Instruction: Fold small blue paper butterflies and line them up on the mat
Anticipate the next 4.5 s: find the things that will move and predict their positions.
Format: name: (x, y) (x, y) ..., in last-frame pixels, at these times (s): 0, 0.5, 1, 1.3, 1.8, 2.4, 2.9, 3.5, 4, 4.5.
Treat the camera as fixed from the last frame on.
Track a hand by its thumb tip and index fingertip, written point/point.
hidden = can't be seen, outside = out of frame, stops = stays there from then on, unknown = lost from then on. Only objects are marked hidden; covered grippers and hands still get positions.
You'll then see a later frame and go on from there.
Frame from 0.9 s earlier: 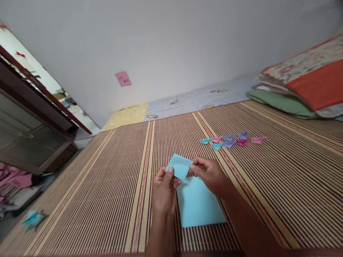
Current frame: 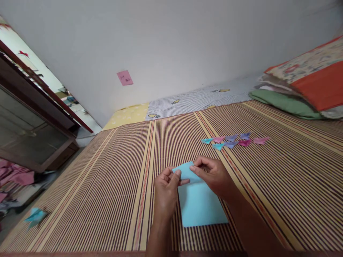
small light blue folded paper: (185, 173) (187, 174) (188, 177) (187, 177) (177, 173) (183, 167) (183, 168) (188, 172) (194, 175) (178, 166)
left hand: (182, 169)/(183, 172) (181, 169)/(183, 175) (177, 167)/(180, 176) (181, 169)/(181, 177) (171, 166)/(170, 174) (181, 169)/(177, 172) (188, 171)/(186, 167) (194, 175)/(192, 174) (199, 177)/(197, 177) (182, 168)/(179, 165)
right hand: (191, 166)/(197, 173) (189, 166)/(195, 172) (187, 170)/(198, 176) (186, 172)/(193, 177) (184, 177)/(193, 186) (190, 161)/(194, 168) (192, 166)/(195, 170) (194, 164)/(195, 170) (195, 162)/(198, 170) (193, 164)/(195, 169)

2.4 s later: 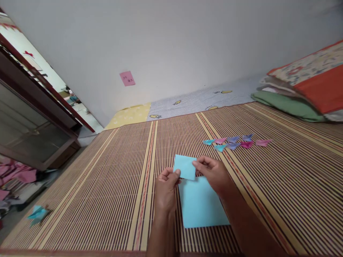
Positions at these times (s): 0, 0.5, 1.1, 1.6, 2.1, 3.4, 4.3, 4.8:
small light blue folded paper: (185, 167) (185, 168) (189, 173) (195, 176) (179, 167) (180, 170) (188, 172) (182, 170)
left hand: (183, 169)/(178, 173) (190, 171)/(187, 168) (196, 176)/(194, 175) (200, 178)/(198, 178) (183, 168)/(181, 165) (177, 168)/(175, 167) (186, 183)/(186, 166) (177, 176)/(177, 164)
right hand: (192, 162)/(195, 168) (194, 166)/(196, 170) (196, 164)/(197, 170) (197, 163)/(199, 171) (194, 165)/(197, 170) (184, 181)/(188, 185) (191, 162)/(194, 171) (194, 168)/(188, 162)

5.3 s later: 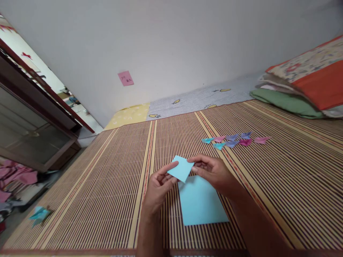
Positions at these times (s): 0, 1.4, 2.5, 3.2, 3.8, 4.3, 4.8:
left hand: (178, 178)/(177, 164) (178, 175)/(178, 165) (184, 174)/(178, 165) (185, 177)/(179, 167) (186, 176)/(184, 171) (183, 170)/(182, 171) (184, 170)/(183, 175)
right hand: (192, 167)/(188, 162) (190, 164)/(188, 164) (189, 171)/(189, 165) (190, 170)/(187, 166) (189, 171)/(186, 171) (188, 168)/(192, 173) (188, 168)/(193, 173)

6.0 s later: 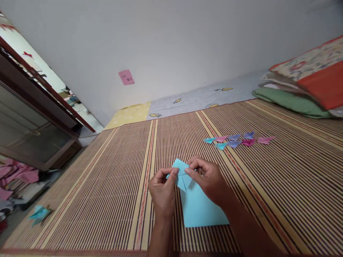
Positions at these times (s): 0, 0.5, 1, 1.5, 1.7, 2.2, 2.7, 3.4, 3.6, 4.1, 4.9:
small light blue folded paper: (182, 175) (182, 175) (181, 176) (182, 176) (182, 176) (182, 179) (183, 179) (184, 181) (185, 182) (187, 184) (183, 183)
left hand: (176, 168)/(176, 171) (176, 168)/(174, 172) (176, 168)/(173, 173) (177, 168)/(170, 165) (178, 168)/(176, 168) (181, 170)/(177, 175) (178, 169)/(174, 174) (181, 171)/(177, 177) (182, 171)/(179, 177) (184, 173)/(181, 179) (180, 171)/(177, 177)
right hand: (186, 169)/(191, 174) (186, 168)/(191, 175) (186, 168)/(191, 175) (186, 168)/(192, 175) (186, 168)/(191, 175) (184, 171)/(190, 178) (189, 172)/(192, 178) (187, 178)/(198, 184) (188, 177)/(200, 184) (187, 176)/(200, 185) (191, 178)/(197, 187)

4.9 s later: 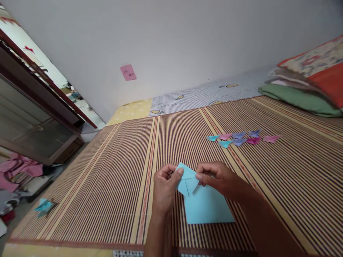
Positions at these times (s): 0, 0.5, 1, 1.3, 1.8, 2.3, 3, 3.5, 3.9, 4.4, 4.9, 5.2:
small light blue folded paper: (186, 180) (194, 185) (197, 179) (198, 178) (200, 180) (195, 185) (188, 180) (188, 177) (184, 172) (185, 173) (188, 177) (193, 182)
left hand: (183, 168)/(181, 174) (192, 174)/(188, 178) (199, 176)/(193, 183) (195, 174)/(193, 184) (191, 172)/(191, 185) (200, 183)/(197, 185) (191, 176)/(189, 179) (188, 173)/(188, 174) (183, 169)/(183, 174) (185, 169)/(185, 172) (190, 174)/(189, 177) (198, 179)/(195, 183)
right hand: (195, 175)/(200, 184) (194, 169)/(192, 171) (197, 161)/(199, 168) (199, 161)/(201, 168) (198, 162)/(201, 170) (193, 168)/(195, 173) (192, 176)/(198, 181) (191, 171)/(196, 177) (195, 164)/(196, 172) (194, 166)/(196, 173) (190, 169)/(189, 170) (192, 168)/(195, 174)

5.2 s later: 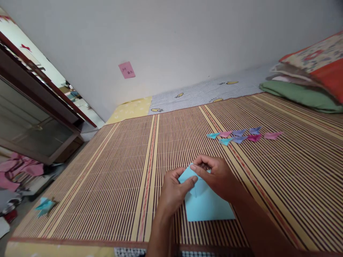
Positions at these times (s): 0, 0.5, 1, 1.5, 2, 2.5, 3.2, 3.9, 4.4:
small light blue folded paper: (193, 179) (194, 179) (195, 182) (192, 178) (191, 177) (193, 184) (196, 176) (192, 178) (186, 179)
left hand: (198, 177)/(195, 181) (196, 176)/(194, 178) (199, 178)/(196, 181) (190, 171)/(190, 176) (189, 171)/(187, 175) (194, 176)/(191, 182) (183, 168)/(186, 177) (195, 177)/(189, 180) (189, 177)/(189, 173)
right hand: (192, 165)/(195, 172) (196, 165)/(199, 175) (194, 166)/(200, 175) (191, 168)/(199, 177) (189, 175)/(192, 181) (189, 171)/(191, 175) (195, 161)/(199, 168) (193, 162)/(197, 170) (199, 158)/(191, 157)

